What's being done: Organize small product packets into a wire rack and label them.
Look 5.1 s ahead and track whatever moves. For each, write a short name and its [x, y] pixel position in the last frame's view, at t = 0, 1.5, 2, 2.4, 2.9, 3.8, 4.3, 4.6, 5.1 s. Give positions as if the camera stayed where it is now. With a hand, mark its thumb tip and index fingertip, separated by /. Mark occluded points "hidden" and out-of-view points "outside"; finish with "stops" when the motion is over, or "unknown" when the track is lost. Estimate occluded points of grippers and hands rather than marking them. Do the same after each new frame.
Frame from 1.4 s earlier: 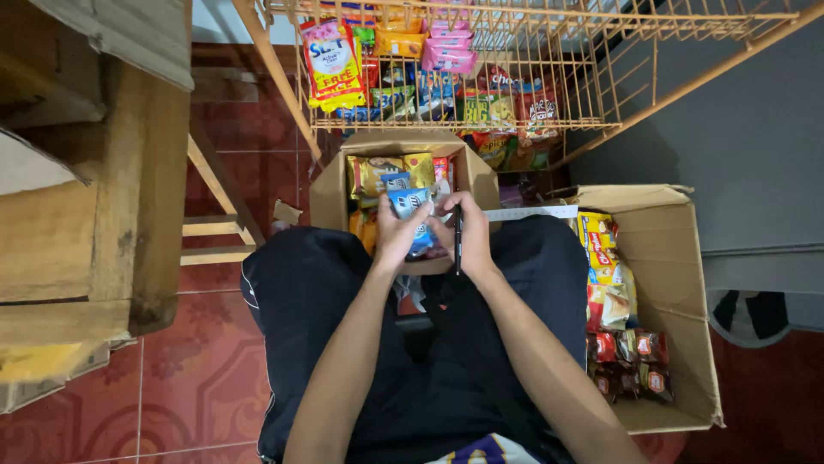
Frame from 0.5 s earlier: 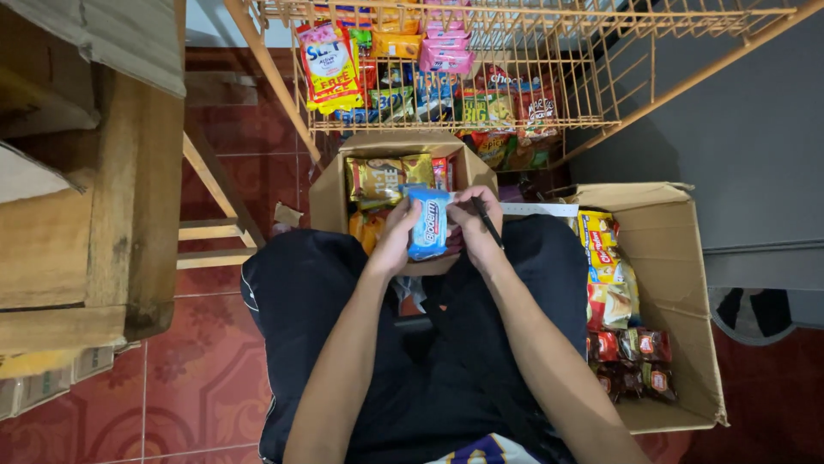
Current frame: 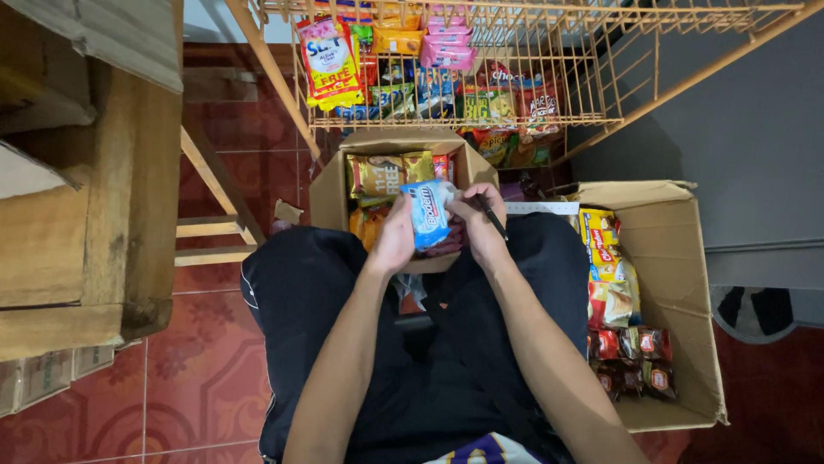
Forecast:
strip of blue candy packets: [429, 214] [429, 216] [427, 222] [427, 221] [428, 221] [429, 218] [401, 227] [405, 223] [405, 210]
black pen: [492, 217] [523, 212] [487, 219] [481, 224] [478, 224] [489, 216] [500, 216] [494, 218] [505, 220]
left hand: [405, 193]/[429, 184] [404, 192]/[425, 185] [407, 197]/[435, 195] [408, 198]/[429, 198] [411, 199]/[426, 202] [404, 197]/[429, 188] [383, 203]/[391, 205] [391, 208]/[392, 211] [398, 194]/[407, 186]
right hand: [451, 203]/[468, 194] [483, 184]/[465, 193] [444, 202]/[452, 224] [439, 204]/[447, 224] [439, 205]/[448, 225] [453, 209]/[461, 198] [464, 206]/[472, 200] [459, 208]/[464, 202] [465, 200]/[477, 193]

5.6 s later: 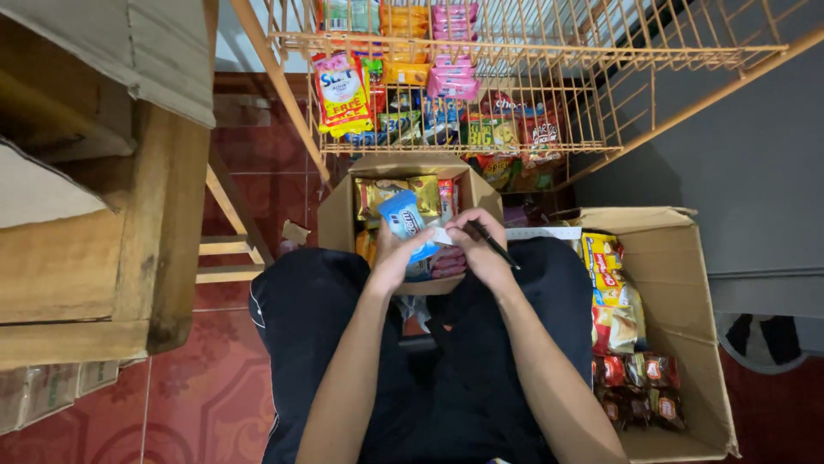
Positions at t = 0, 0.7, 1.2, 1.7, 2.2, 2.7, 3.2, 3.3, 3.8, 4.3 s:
strip of blue candy packets: [407, 224] [406, 223] [409, 223] [421, 235] [423, 239] [418, 238] [417, 225] [419, 230] [429, 236] [429, 236]
black pen: [494, 245] [478, 251] [491, 240] [476, 262] [458, 269] [457, 275] [520, 239] [502, 230] [487, 244] [484, 243]
left hand: [431, 231]/[408, 206] [428, 228]/[407, 204] [423, 226]/[411, 199] [395, 210]/[424, 210] [401, 211]/[428, 216] [394, 211]/[422, 212] [427, 247]/[420, 205] [424, 249]/[421, 202] [428, 260]/[430, 214] [428, 258]/[431, 214]
right hand: [450, 232]/[458, 225] [434, 235]/[447, 226] [445, 232]/[457, 226] [442, 233]/[445, 232] [434, 241]/[433, 239] [442, 260]/[427, 248] [489, 205]/[472, 206] [484, 209]/[464, 217] [444, 225]/[455, 243] [444, 225]/[458, 244]

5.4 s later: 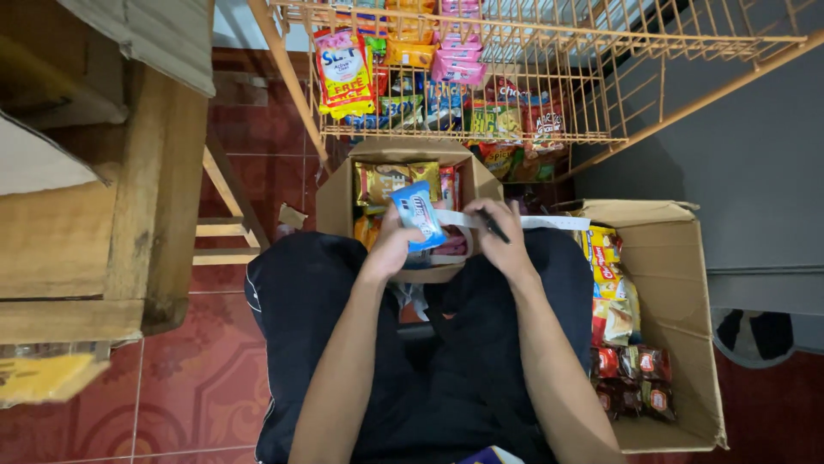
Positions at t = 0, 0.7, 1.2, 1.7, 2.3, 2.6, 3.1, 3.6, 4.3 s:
black pen: [493, 226] [513, 223] [497, 223] [484, 232] [494, 228] [498, 227] [496, 229] [486, 231] [483, 232]
left hand: [420, 237]/[422, 191] [420, 234]/[436, 193] [412, 228]/[424, 190] [412, 228]/[425, 188] [414, 228]/[422, 189] [402, 195]/[422, 187] [398, 195]/[424, 189] [394, 194]/[424, 187] [403, 201]/[425, 190]
right hand: [475, 218]/[470, 212] [482, 210]/[479, 206] [474, 211]/[474, 205] [451, 217]/[458, 203] [455, 216]/[461, 202] [455, 217]/[461, 203] [457, 213]/[464, 201] [446, 220]/[457, 200] [447, 217]/[456, 198]

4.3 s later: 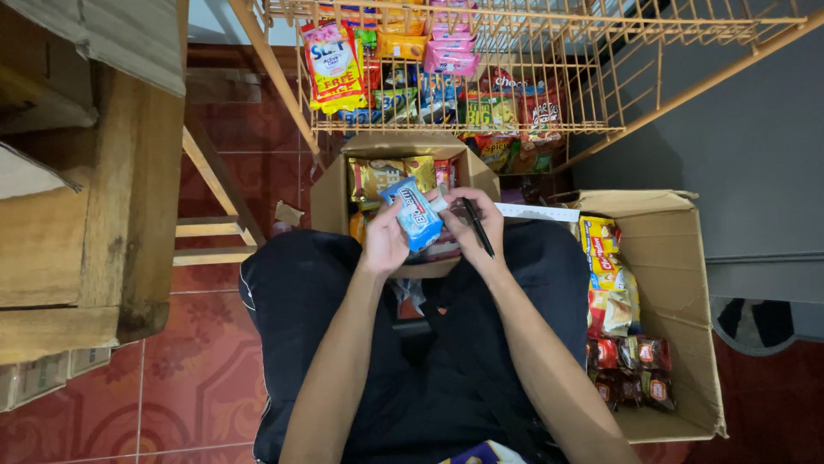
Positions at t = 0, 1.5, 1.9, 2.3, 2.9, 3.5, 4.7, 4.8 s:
black pen: [478, 227] [481, 221] [494, 217] [486, 219] [502, 210] [502, 210] [453, 256] [453, 261]
left hand: [395, 197]/[417, 185] [409, 203]/[425, 189] [406, 201]/[420, 188] [407, 203]/[419, 184] [386, 189]/[422, 188] [419, 229]/[428, 197] [411, 201]/[426, 198] [407, 196]/[419, 193]
right hand: [441, 213]/[450, 194] [444, 211]/[456, 191] [452, 206]/[466, 187] [447, 210]/[460, 190] [471, 199]/[481, 185] [470, 198]/[480, 184] [430, 230]/[425, 227] [427, 229]/[426, 226]

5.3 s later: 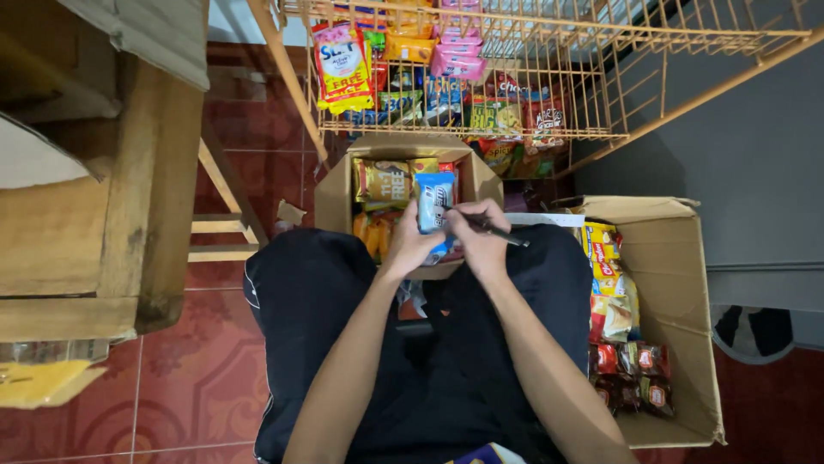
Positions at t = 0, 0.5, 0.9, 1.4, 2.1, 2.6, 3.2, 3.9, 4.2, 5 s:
strip of blue candy packets: [435, 210] [434, 211] [433, 211] [432, 211] [410, 201] [375, 193] [430, 219] [392, 206] [387, 210] [436, 227]
black pen: [496, 231] [486, 233] [483, 232] [484, 232] [458, 232] [446, 235] [495, 224] [448, 234] [486, 231] [517, 214]
left hand: [446, 230]/[436, 205] [451, 233]/[435, 199] [449, 233]/[433, 200] [450, 235]/[435, 200] [425, 208]/[410, 184] [381, 186]/[366, 159] [404, 207]/[409, 209] [388, 203]/[406, 178] [354, 185]/[340, 168] [411, 228]/[413, 194]
right hand: [452, 214]/[462, 214] [446, 216]/[456, 215] [444, 215]/[454, 215] [446, 215]/[456, 216] [438, 238]/[451, 215] [436, 256]/[433, 226] [452, 227]/[468, 209] [424, 255]/[435, 229] [448, 242]/[464, 220] [485, 221]/[491, 195]

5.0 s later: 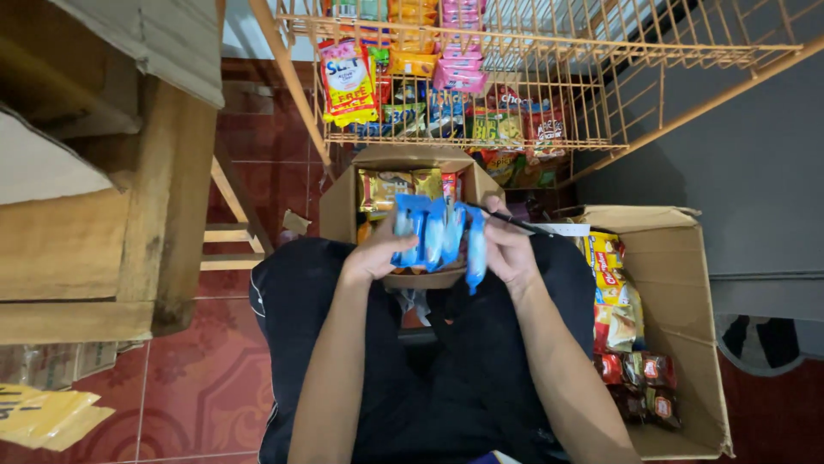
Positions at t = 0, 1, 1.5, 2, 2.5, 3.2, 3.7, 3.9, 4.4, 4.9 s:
strip of blue candy packets: [438, 235] [437, 225] [439, 227] [439, 226] [421, 207] [470, 171] [482, 136] [474, 130] [466, 118] [463, 114]
black pen: [518, 223] hidden hidden hidden [446, 243] hidden hidden hidden hidden hidden
left hand: [413, 236]/[415, 202] [438, 228]/[427, 206] [408, 207]/[426, 202] [399, 202]/[410, 200] [367, 194]/[414, 181] [433, 166]/[438, 151] [475, 161]/[459, 128] [474, 157]/[458, 116] [465, 152]/[456, 110] [460, 148]/[440, 99]
right hand: [486, 229]/[492, 204] [482, 206]/[464, 201] [477, 208]/[444, 205] [474, 210]/[440, 215] [414, 258]/[460, 219] [476, 198]/[500, 164] [496, 149]/[507, 116] [482, 143]/[490, 112] [473, 141]/[486, 109] [471, 141]/[489, 109]

